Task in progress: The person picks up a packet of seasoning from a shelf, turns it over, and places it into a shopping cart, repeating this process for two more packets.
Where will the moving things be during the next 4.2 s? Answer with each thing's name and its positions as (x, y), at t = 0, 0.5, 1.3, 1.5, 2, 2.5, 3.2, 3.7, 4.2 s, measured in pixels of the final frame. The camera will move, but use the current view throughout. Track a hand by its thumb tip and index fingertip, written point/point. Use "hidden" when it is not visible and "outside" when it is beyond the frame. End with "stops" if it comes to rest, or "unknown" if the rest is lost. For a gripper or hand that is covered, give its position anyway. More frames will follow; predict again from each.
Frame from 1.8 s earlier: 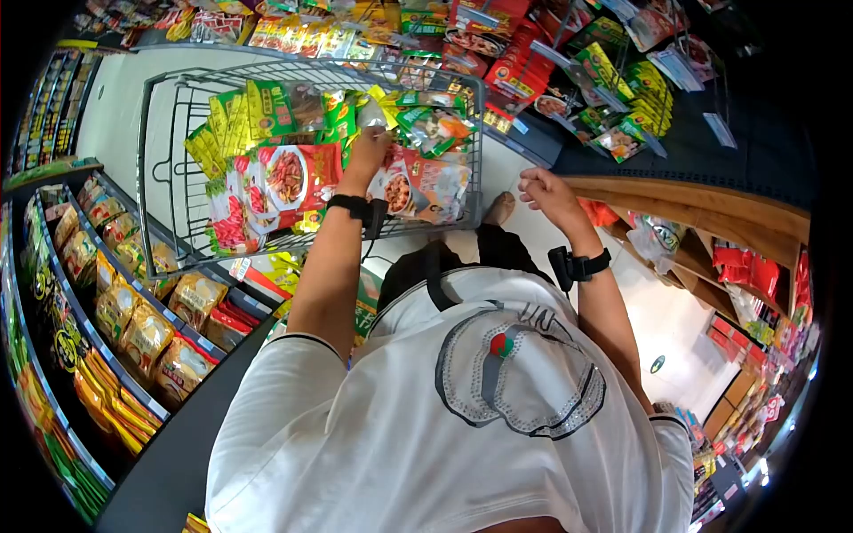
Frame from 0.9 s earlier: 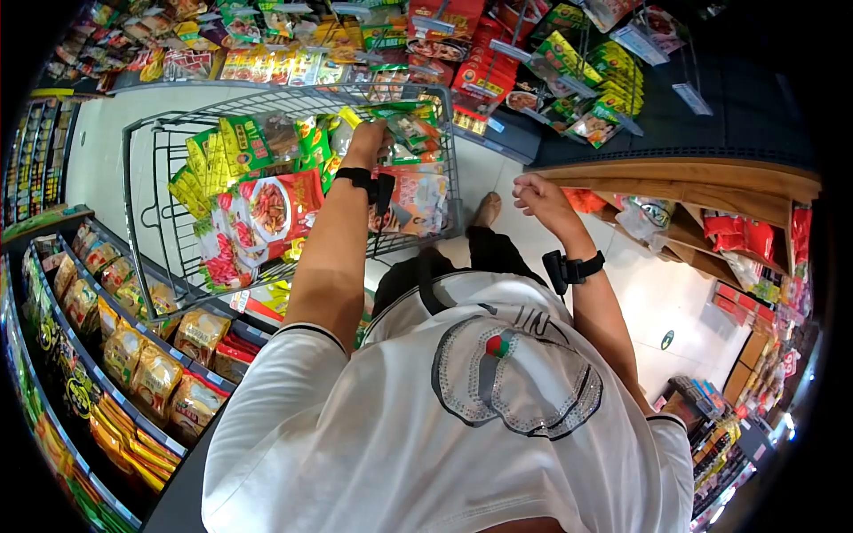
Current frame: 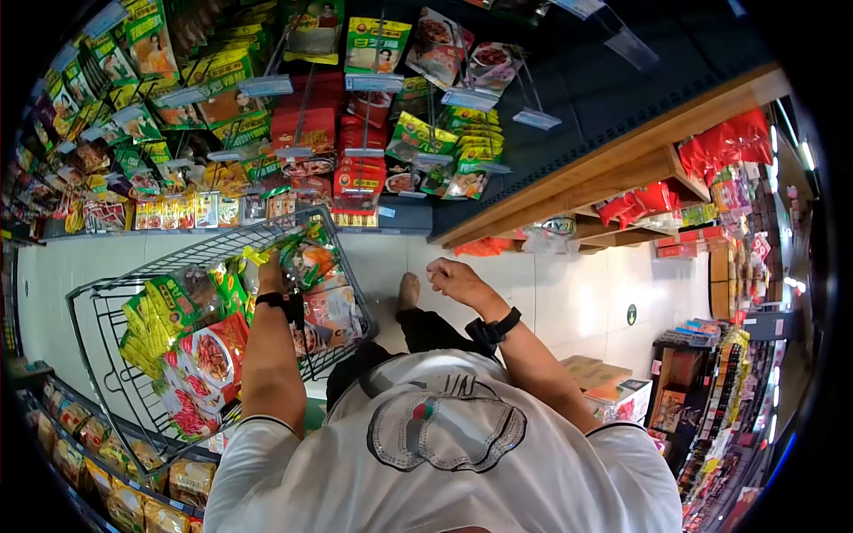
left hand: (276, 247)/(283, 264) (281, 254)/(283, 268) (283, 310)/(280, 311) (304, 327)/(298, 325) (312, 335)/(304, 330) (314, 334)/(310, 330) (315, 329)/(311, 329) stops
right hand: (431, 275)/(428, 272) (432, 277)/(430, 272) (412, 283)/(410, 279) (412, 287)/(411, 283) (401, 285)/(399, 281) (413, 281)/(411, 279) (426, 263)/(423, 263) (468, 136)/(463, 138) (454, 88)/(462, 76)

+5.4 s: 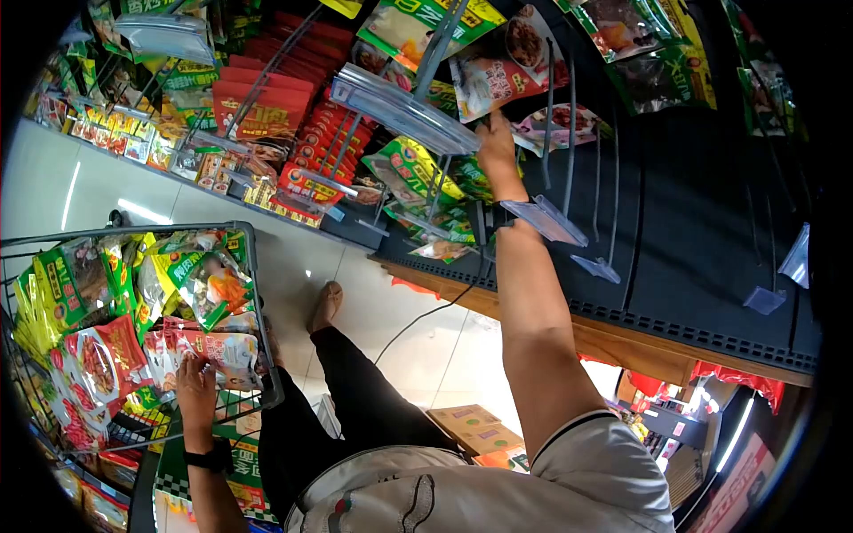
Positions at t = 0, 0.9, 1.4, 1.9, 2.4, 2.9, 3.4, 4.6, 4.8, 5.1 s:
right hand: (480, 124)/(491, 102) (495, 122)/(508, 111) (487, 122)/(501, 111) (482, 128)/(492, 135) (481, 130)/(490, 141) (489, 128)/(491, 133) (478, 144)/(487, 131) (480, 133)/(477, 122) (483, 147)/(473, 135) (469, 218)/(465, 205)

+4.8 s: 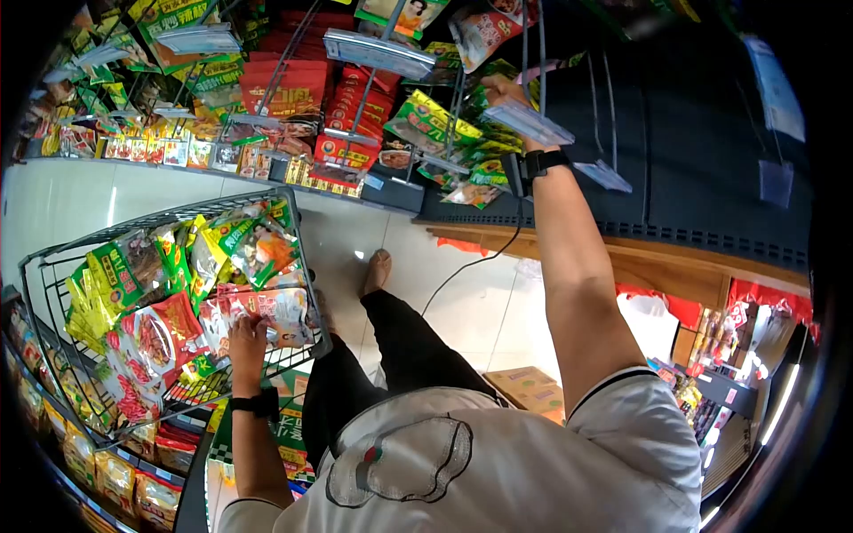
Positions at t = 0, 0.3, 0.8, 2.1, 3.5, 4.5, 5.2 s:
green and yellow cinnamon and star anise packet: (128, 266) (128, 266) (128, 266) (128, 266) (128, 266) (107, 299) (223, 363)
left hand: (261, 324)/(254, 324) (263, 327)/(256, 325) (264, 327)/(258, 327) (271, 329)/(261, 329) (111, 300)/(105, 305) (96, 320)/(98, 318) (128, 355)/(138, 347)
right hand: (488, 91)/(479, 83) (480, 149)/(475, 140) (458, 199)/(467, 204) (463, 179)/(471, 184) (349, 338)/(349, 332) (350, 341)/(348, 335) (262, 377)/(254, 358)

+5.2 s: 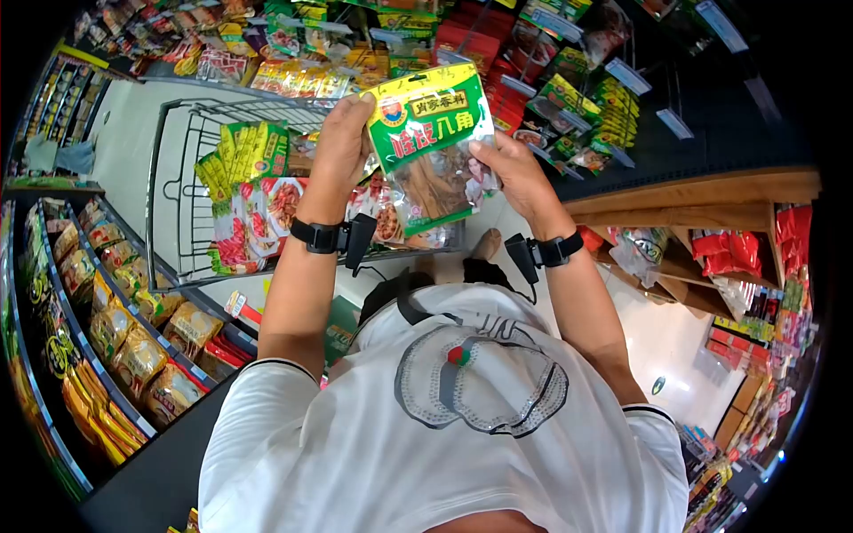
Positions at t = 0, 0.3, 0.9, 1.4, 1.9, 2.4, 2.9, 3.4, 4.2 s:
green and yellow cinnamon and star anise packet: (429, 149) (500, 120) (486, 103) (535, 137) (546, 184) (546, 171) (554, 140) (557, 131) (561, 122)
left hand: (368, 98)/(374, 102) (439, 127)/(434, 114) (456, 101)/(491, 106) (532, 185)/(525, 143) (541, 150)/(522, 138) (550, 132)/(542, 135) (558, 113)/(558, 113) (560, 104)/(560, 110) (539, 126)/(532, 125)
right hand: (473, 146)/(465, 142) (532, 135)/(523, 134) (474, 193)/(475, 160) (521, 162)/(538, 141) (578, 178)/(566, 177) (575, 162)/(566, 161) (579, 144)/(571, 145) (581, 136)/(573, 139) (565, 186)/(557, 186)

